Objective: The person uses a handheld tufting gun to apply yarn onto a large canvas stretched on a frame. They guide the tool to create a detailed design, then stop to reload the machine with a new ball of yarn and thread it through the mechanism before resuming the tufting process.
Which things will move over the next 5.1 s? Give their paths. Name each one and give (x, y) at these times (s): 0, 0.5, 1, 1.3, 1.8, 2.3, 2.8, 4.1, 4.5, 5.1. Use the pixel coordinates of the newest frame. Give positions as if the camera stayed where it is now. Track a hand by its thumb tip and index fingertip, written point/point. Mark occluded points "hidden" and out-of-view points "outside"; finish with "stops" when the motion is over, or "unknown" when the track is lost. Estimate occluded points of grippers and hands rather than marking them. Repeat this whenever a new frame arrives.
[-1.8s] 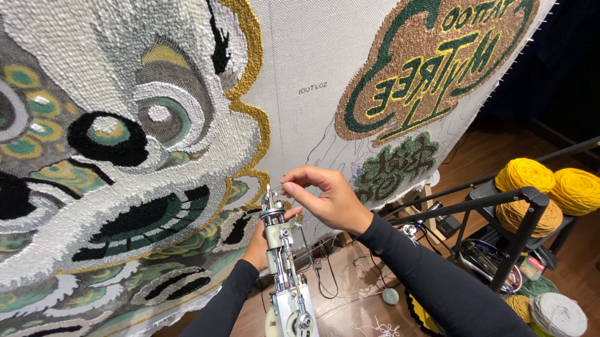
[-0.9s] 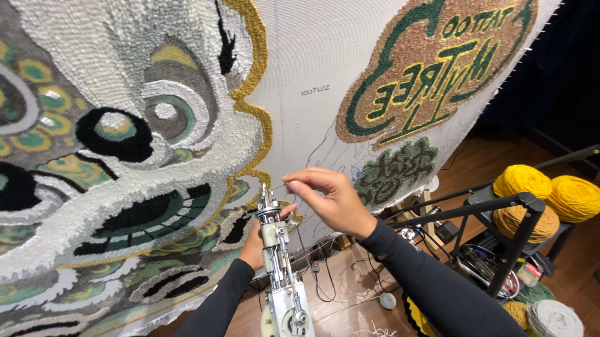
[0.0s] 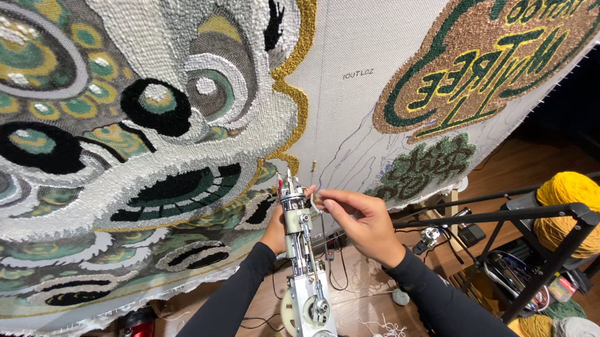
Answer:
tufting gun with pink handle: (307, 281) (309, 281) (311, 281) (312, 281) (314, 281) (318, 283) (319, 282) (318, 274) (301, 273) (287, 271)
wire threader with red tassel: (283, 187) (282, 188) (282, 191) (281, 191) (266, 180) (282, 201) hidden (343, 252) (384, 202) (358, 155)
white yarn strand: (314, 203) (314, 199) (316, 197) (319, 198) (322, 200) (330, 204) (329, 198) (328, 199) (299, 200) (285, 203)
left hand: (307, 215)/(312, 188) (307, 222)/(304, 210) (310, 222)/(309, 211) (311, 224)/(307, 210) (315, 225)/(314, 209) (323, 231)/(318, 213) (325, 230)/(323, 206) (319, 225)/(314, 206) (299, 217)/(297, 204) (266, 216)/(269, 210)
right hand: (330, 206)/(322, 193) (322, 192)/(316, 181) (319, 182)/(312, 172) (315, 180)/(309, 173) (309, 176)/(292, 157) (315, 178)/(300, 187) (327, 185)/(320, 186) (351, 198)/(347, 201) (403, 148)/(402, 147) (368, 123)/(370, 123)

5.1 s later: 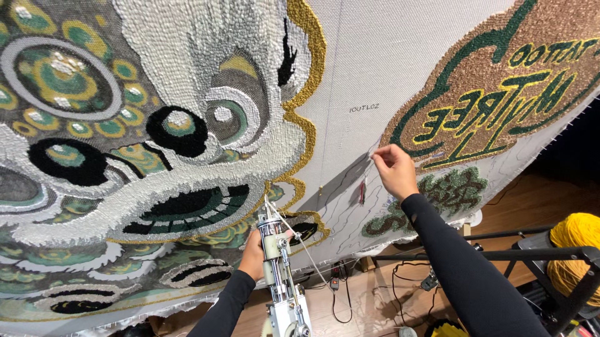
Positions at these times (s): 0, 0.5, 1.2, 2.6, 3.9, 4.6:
tufting gun with pink handle: (284, 298) (300, 279) (313, 286) outside (319, 276) (269, 274)
white yarn strand: (289, 227) (291, 204) (381, 221) (323, 251) (294, 281) (371, 309)
left hand: (269, 239)/(272, 233) (267, 231)/(260, 225) (258, 232)/(249, 230) (279, 273)/(271, 271) (249, 272)/(247, 275) (200, 272)/(198, 274)
right hand: (374, 156)/(376, 156) (317, 215)/(310, 208) (481, 252)/(471, 256) (343, 272)/(338, 269) (387, 313)/(381, 303) (396, 327)/(394, 310)

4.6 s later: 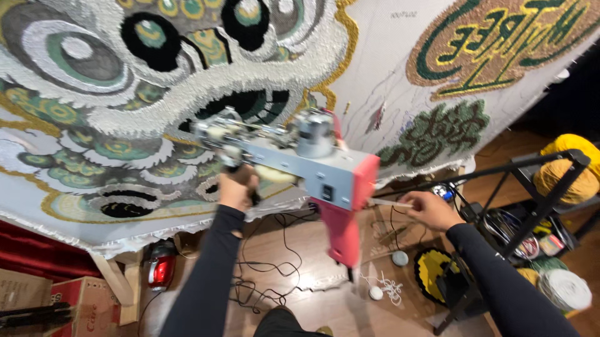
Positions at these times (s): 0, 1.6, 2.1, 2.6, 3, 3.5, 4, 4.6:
tufting gun with pink handle: (305, 168) (174, 211) (184, 212) (191, 181) (181, 167) (179, 161) (191, 167) (191, 172)
white yarn strand: (386, 203) hidden (74, 162) (93, 151) (87, 134) (97, 119) (105, 127) (86, 142)
left hand: (247, 166)/(246, 167) (119, 193)/(118, 189) (114, 207)/(109, 203) (127, 189)/(127, 186) (115, 170)/(118, 172) (112, 156)/(118, 157) (121, 163)/(128, 164) (112, 177)/(118, 181)

